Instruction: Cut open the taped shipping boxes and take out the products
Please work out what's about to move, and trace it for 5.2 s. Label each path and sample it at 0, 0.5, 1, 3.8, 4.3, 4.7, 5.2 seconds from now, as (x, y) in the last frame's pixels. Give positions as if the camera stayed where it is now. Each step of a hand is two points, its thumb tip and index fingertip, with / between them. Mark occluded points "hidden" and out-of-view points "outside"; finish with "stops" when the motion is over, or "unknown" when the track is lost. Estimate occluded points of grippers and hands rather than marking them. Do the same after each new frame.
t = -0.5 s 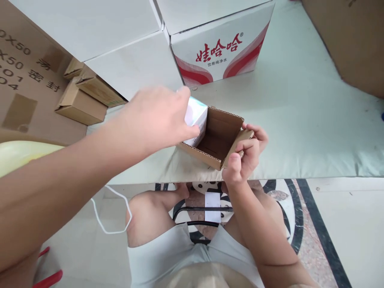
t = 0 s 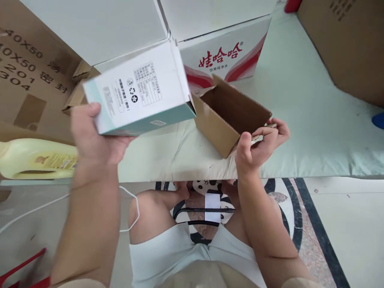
small plain brown shipping box: (231, 118) (238, 102) stops
teal and white product box: (141, 90) (162, 160) (166, 194) (381, 193) (296, 84) (280, 66) (257, 40)
left hand: (104, 107)/(116, 88) (137, 166)/(147, 166) (140, 198)/(154, 182) (186, 156)/(187, 146) (191, 156)/(191, 148) stops
right hand: (246, 132)/(249, 135) (198, 189)/(206, 170) (189, 194)/(202, 171) outside/(381, 191) (307, 89)/(305, 92) unknown

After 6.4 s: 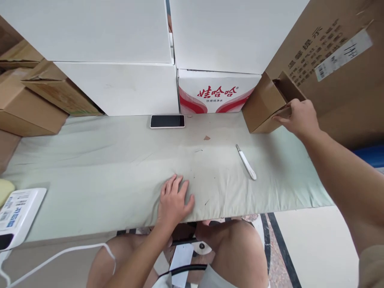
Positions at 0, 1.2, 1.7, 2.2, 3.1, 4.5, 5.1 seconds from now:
small plain brown shipping box: (270, 104) (262, 96) stops
brown shipping box with green print: (63, 90) (63, 90) (62, 91) (51, 108) (69, 109) (172, 166) (179, 170)
white utility knife: (247, 162) (247, 162) (247, 162) (247, 162) (247, 162) (247, 162) (287, 172)
left hand: (188, 194)/(188, 183) (165, 203)/(164, 203) (152, 185)/(148, 188) (134, 182)/(130, 187) (115, 170)/(120, 179) (118, 191)/(117, 160) (129, 204)/(130, 173)
right hand: (273, 119)/(283, 110) (90, 150)/(82, 139) (50, 105)/(50, 93) (46, 127)/(42, 112) (11, 126)/(31, 110) (244, 172)/(248, 157) (290, 167)/(299, 151)

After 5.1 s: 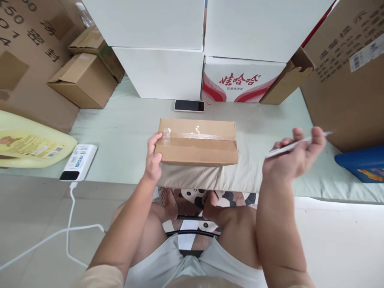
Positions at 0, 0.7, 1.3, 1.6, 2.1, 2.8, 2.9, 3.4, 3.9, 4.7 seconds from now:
brown shipping box with green print: (197, 142) (180, 131) (175, 132) (176, 136) (178, 136) (181, 136) (181, 136) (183, 138) (197, 149) (202, 163)
white utility knife: (294, 146) (212, 128) (190, 143) (195, 151) (192, 152) (199, 148) (199, 149) (211, 150) (258, 151) hidden
left hand: (160, 154)/(160, 136) (159, 155)/(162, 135) (161, 158)/(159, 135) (161, 160)/(160, 137) (161, 159)/(161, 137) (161, 158)/(161, 136) (161, 158)/(161, 136) (162, 155)/(160, 134) (170, 150)/(159, 135) (150, 169)/(150, 176)
right hand: (298, 140)/(309, 127) (214, 128)/(207, 124) (179, 144)/(175, 138) (183, 153)/(184, 152) (179, 151)/(176, 150) (185, 139)/(182, 145) (186, 139)/(181, 141) (206, 141)/(205, 144) (249, 157)/(256, 148) (237, 170)/(229, 167)

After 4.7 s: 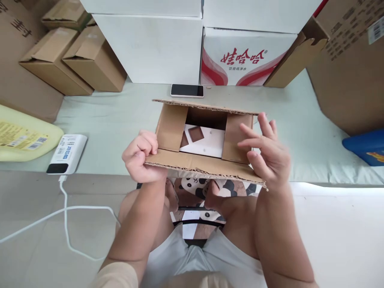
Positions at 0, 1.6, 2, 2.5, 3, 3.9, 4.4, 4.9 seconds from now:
brown shipping box with green print: (207, 140) (175, 144) (169, 137) (187, 124) (215, 120) (240, 110) stops
white Su-per Meal box: (203, 141) (201, 143) (206, 134) (252, 150) (317, 172) (316, 182) (302, 169) (281, 163)
left hand: (142, 152)/(144, 162) (143, 148)/(144, 161) (141, 142)/(149, 157) (178, 143)/(165, 133) (180, 136)/(160, 116) (266, 201)/(270, 195) unknown
right hand: (247, 151)/(235, 150) (216, 151)/(210, 131) (221, 145)/(210, 117) unknown

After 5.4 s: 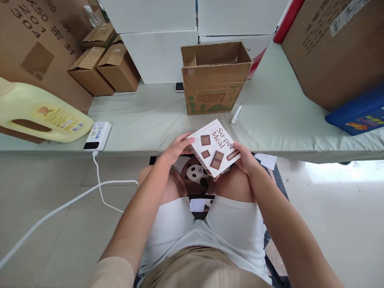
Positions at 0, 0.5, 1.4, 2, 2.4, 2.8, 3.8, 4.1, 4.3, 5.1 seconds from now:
brown shipping box with green print: (215, 80) (215, 80) (215, 80) (215, 80) (215, 80) (215, 80) (215, 80) (215, 80) (206, 74) (290, 77)
white Su-per Meal box: (214, 148) (212, 130) (199, 84) (197, 94) (198, 81) (214, 83) (257, 58) (264, 54) stops
left hand: (196, 138)/(196, 135) (194, 139)/(192, 132) (173, 93)/(172, 91) (172, 102)/(170, 99) (168, 71)/(172, 88) (177, 82)/(185, 92) (184, 134)/(183, 127) (188, 133)/(186, 126) stops
right hand: (232, 143)/(225, 141) (226, 146)/(227, 133) (216, 104)/(222, 85) (215, 112)/(219, 94) (223, 75)/(218, 86) (241, 88)/(233, 96) unknown

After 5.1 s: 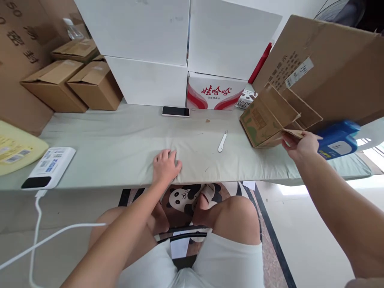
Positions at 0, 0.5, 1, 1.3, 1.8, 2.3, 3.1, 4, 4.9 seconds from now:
brown shipping box with green print: (269, 118) (258, 97) (252, 97) stops
white utility knife: (223, 142) (223, 142) (223, 142) (223, 142) (223, 142) (223, 142) (225, 139) (267, 130) (238, 146)
plain brown box with short tape strip: (96, 86) (96, 86) (96, 86) (96, 86) (101, 86) (102, 95) (174, 135) (189, 147) (192, 148)
left hand: (177, 160)/(176, 153) (177, 162)/(175, 154) (179, 164)/(177, 156) (151, 134)/(147, 127) (112, 97)/(92, 85) (114, 107)/(93, 87) (163, 140)/(160, 138) (164, 141)/(168, 140) (167, 143)/(166, 145)
right hand: (299, 135)/(300, 131) (274, 101)/(260, 100) (197, 166)/(195, 160) (193, 168)/(192, 163) (191, 168)/(192, 164) (193, 168)/(192, 164) (214, 151)/(212, 146) (244, 137)/(248, 124) (218, 139)/(218, 143)

